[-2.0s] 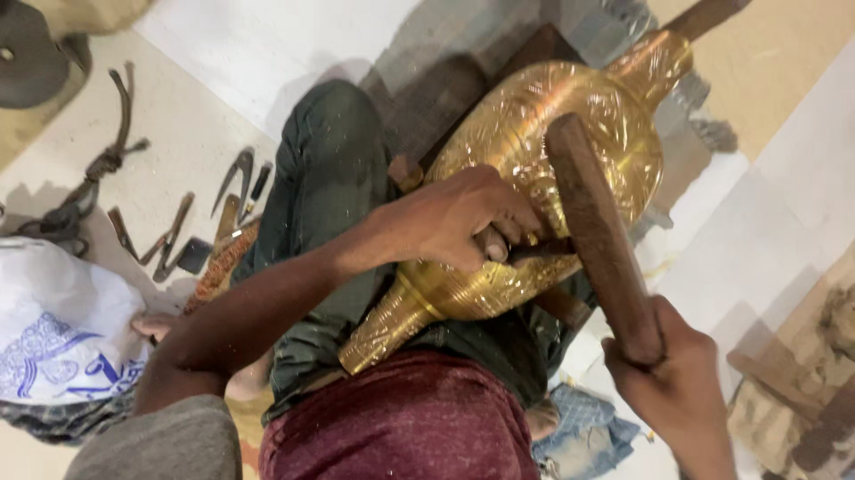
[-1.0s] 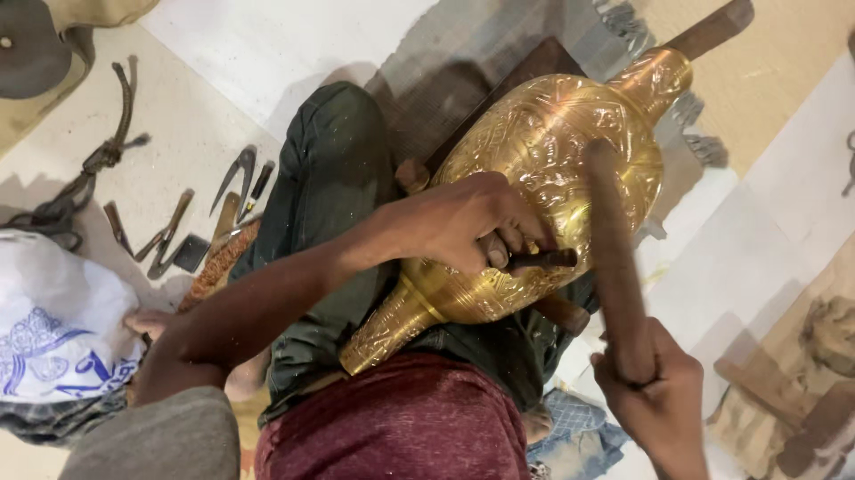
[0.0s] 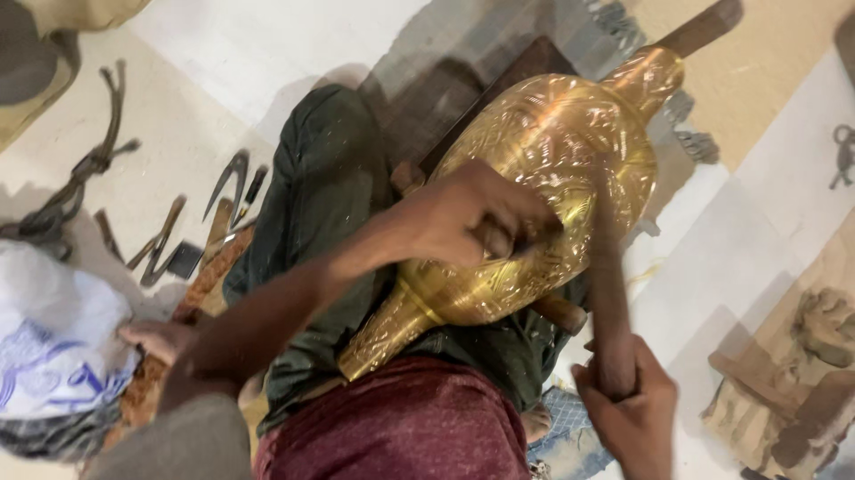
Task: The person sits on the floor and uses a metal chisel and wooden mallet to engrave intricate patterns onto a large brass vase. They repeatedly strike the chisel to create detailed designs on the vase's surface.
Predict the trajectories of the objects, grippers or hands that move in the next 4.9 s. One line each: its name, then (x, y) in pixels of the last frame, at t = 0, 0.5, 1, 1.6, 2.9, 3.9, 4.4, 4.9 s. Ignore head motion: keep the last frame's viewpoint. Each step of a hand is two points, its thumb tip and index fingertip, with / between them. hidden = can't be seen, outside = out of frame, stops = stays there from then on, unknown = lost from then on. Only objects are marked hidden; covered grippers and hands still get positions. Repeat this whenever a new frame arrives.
dark metal chisel: (534, 239) (590, 209) (608, 229) (612, 233) (605, 231) (597, 231) (596, 229) (590, 229)
wooden stick mallet: (609, 277) (641, 313) (655, 280) (706, 275) (801, 231) (769, 226) (732, 242) (682, 233)
left hand: (480, 254)/(549, 219) (531, 236)/(602, 182) (533, 227)/(622, 206) (541, 228)/(624, 210) (544, 234)/(617, 220) (540, 235)/(606, 213) (540, 235)/(610, 210) (534, 232)/(593, 213)
right hand: (574, 369)/(595, 352) (545, 378)/(571, 355) (569, 358)/(600, 330) (636, 347)/(663, 329) (639, 330)/(660, 317) (642, 318)/(662, 304) (624, 337)/(642, 319) (638, 330)/(655, 323)

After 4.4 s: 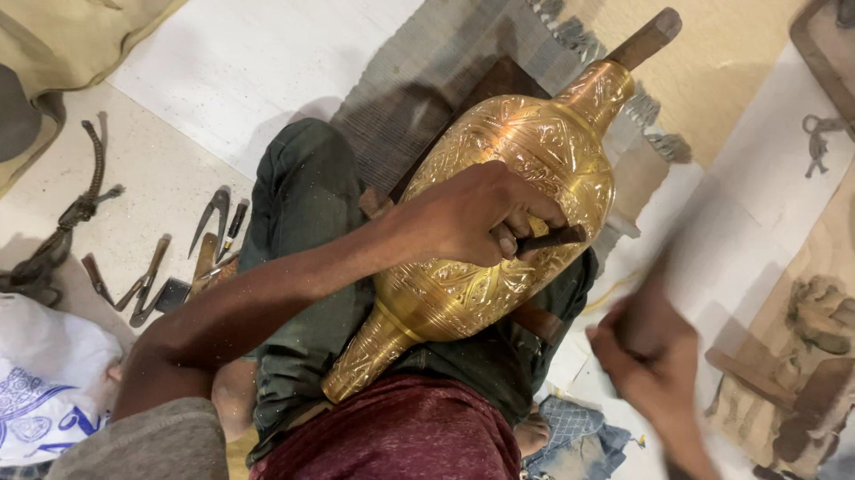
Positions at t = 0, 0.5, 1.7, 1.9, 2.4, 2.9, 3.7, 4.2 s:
dark metal chisel: (550, 240) (546, 240) (538, 240) (535, 240) (533, 241) (522, 241) (515, 238) (510, 240)
wooden stick mallet: (684, 243) (637, 237) (612, 247) (621, 254) (598, 210) (653, 221) (612, 230) (558, 207)
left hand: (499, 249)/(562, 221) (495, 247)/(549, 224) (483, 257)/(544, 225) (482, 259)/(543, 225) (467, 256)/(536, 229) (468, 260)/(524, 226) (464, 252)/(518, 223) (460, 249)/(510, 222)
right hand: (594, 342)/(608, 323) (605, 334)/(620, 326) (589, 328)/(611, 321) (593, 333)/(611, 322) (600, 328)/(617, 326) (599, 300)/(629, 316) (584, 313)/(598, 303) (596, 316)/(618, 318)

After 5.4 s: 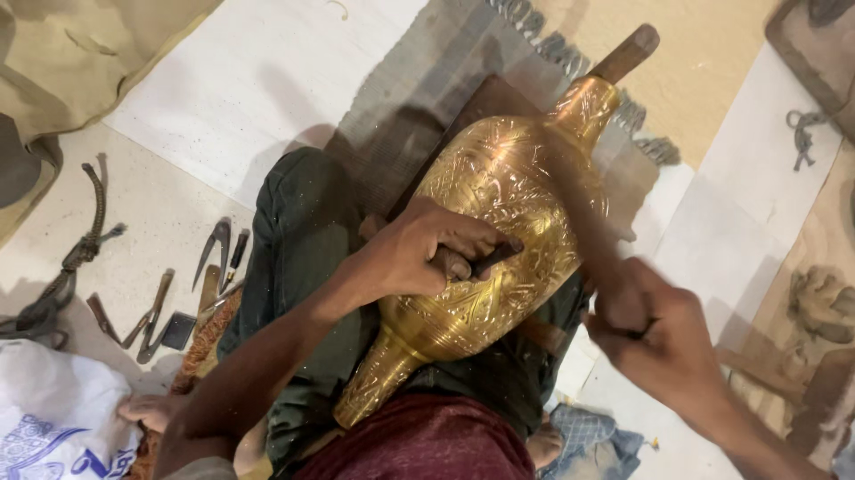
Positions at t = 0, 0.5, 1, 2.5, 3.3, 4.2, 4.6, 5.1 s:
dark metal chisel: (494, 257) (485, 256) (477, 253) (453, 250) (445, 251) (434, 246) (430, 247) (378, 226)
wooden stick mallet: (590, 227) (620, 215) (659, 153) (545, 122) (474, 207) (510, 190) (460, 117) (471, 125)
left hand: (445, 279)/(497, 239) (438, 279)/(486, 242) (431, 278)/(485, 236) (422, 279)/(457, 225) (412, 282)/(442, 229) (419, 275)/(439, 229) (412, 277)/(438, 232) (391, 247)/(381, 210)
right hand: (589, 308)/(616, 310) (581, 303)/(594, 289) (595, 300)/(613, 310) (584, 280)/(578, 258) (565, 276)/(568, 257) (557, 264)/(556, 233) (539, 245)/(544, 228) (556, 255)/(555, 216)

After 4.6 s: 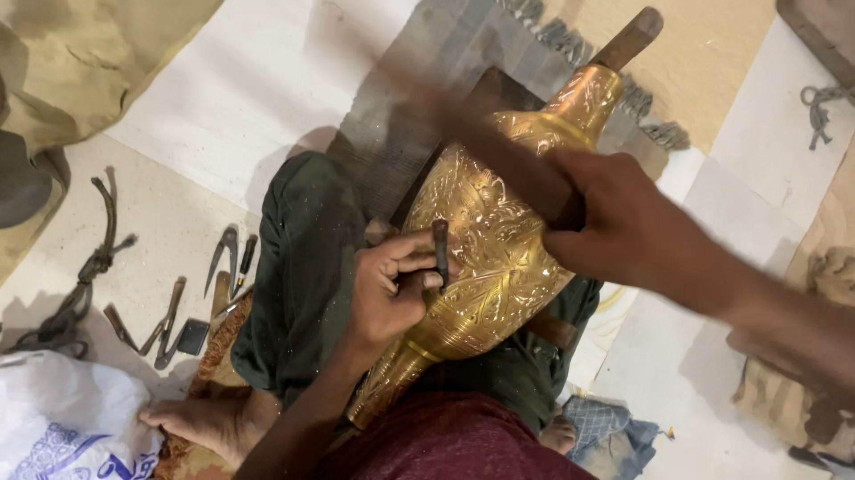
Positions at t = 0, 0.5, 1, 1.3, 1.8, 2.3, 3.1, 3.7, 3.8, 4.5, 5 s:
dark metal chisel: (441, 252) (390, 235) (496, 237) (498, 245) (503, 255) (501, 250) (499, 253) (503, 262) (501, 259) (502, 266) (503, 270)
wooden stick mallet: (468, 127) (478, 132) (640, 229) (588, 201) (556, 219) (529, 204) (491, 128) (509, 218) (494, 117) (492, 114) (501, 145)
left hand: (424, 282)/(449, 238) (403, 255)/(392, 220) (489, 272)/(488, 210) (486, 292)/(483, 223) (488, 287)/(494, 225) (490, 290)/(494, 228) (489, 287)/(487, 229) (489, 292)/(498, 237) (489, 292)/(491, 234) (489, 296)/(494, 243) (492, 308)/(493, 254)
right hand: (550, 251)/(554, 233) (567, 259)/(564, 220) (579, 317)/(592, 310) (602, 313)/(618, 293) (686, 282)/(689, 266) (647, 268)/(649, 239) (632, 260)/(632, 218) (631, 262)/(626, 231) (618, 254)/(616, 217) (621, 262)/(622, 223) (637, 281)/(632, 249)

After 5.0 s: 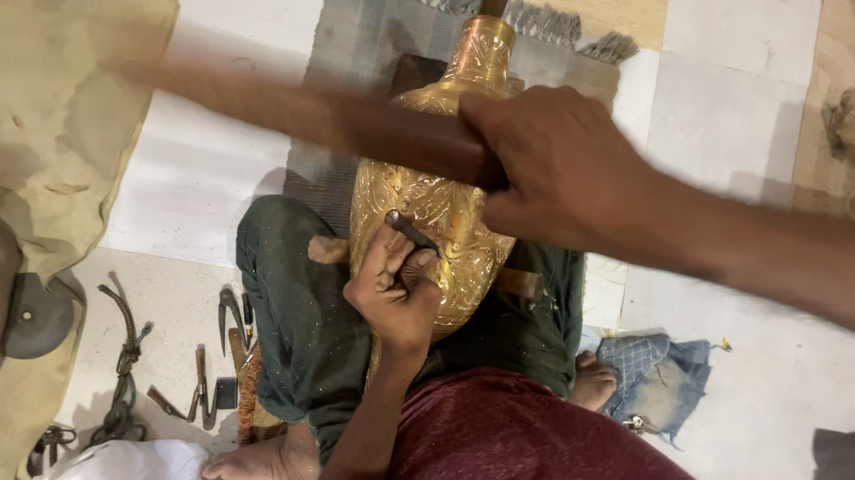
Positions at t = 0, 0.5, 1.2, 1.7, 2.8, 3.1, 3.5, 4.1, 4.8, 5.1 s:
dark metal chisel: (413, 232) (417, 238) (421, 245) (424, 249) (434, 262) (428, 258) (438, 271) (433, 270) stops
wooden stick mallet: (321, 117) (361, 172) (306, 126) (345, 145) (402, 229) (360, 200) (411, 240) (402, 243) (358, 182) (422, 247)
left hand: (420, 270)/(393, 220) (414, 267)/(398, 219) (419, 278)/(404, 229) (429, 284)/(413, 227) (429, 281)/(414, 235) (428, 285)/(416, 237) (437, 283)/(426, 240) (422, 282)/(423, 248) (429, 286)/(421, 248) (422, 287)/(424, 248)
right hand: (511, 194)/(497, 165) (507, 208)/(490, 171) (511, 214)/(499, 187) (515, 226)/(496, 191) (544, 238)/(531, 215) (529, 238)/(520, 204) (535, 246)/(525, 204) (551, 238)/(551, 229) (554, 249)/(549, 232) (550, 263)/(548, 237)

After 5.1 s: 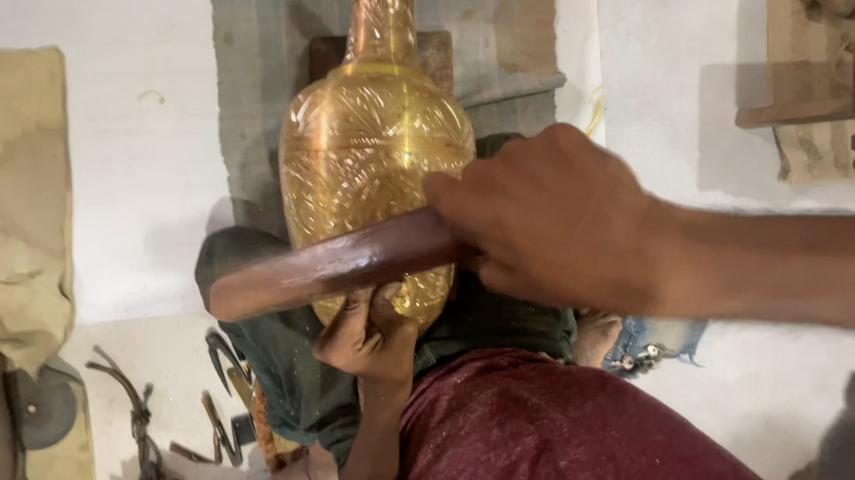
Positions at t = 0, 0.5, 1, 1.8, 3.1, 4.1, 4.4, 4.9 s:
dark metal chisel: (374, 277) (379, 278) (381, 276) (389, 273) (404, 291) (412, 307) (413, 311) (419, 311)
wooden stick mallet: (345, 263) (310, 245) (258, 188) (289, 109) (362, 254) (414, 294) (410, 279) (465, 253)
left hand: (380, 291)/(362, 254) (379, 287)/(359, 262) (381, 294)/(366, 262) (387, 301)/(373, 259) (400, 324)/(387, 280) (405, 339)/(404, 305) (409, 343)/(404, 297) (407, 349)/(409, 296)
right hand: (491, 243)/(482, 213) (499, 237)/(487, 212) (513, 232)/(496, 212) (524, 229)/(514, 211) (539, 248)/(516, 233) (522, 290)/(522, 283) (527, 290)/(508, 277) (522, 311)/(517, 293)

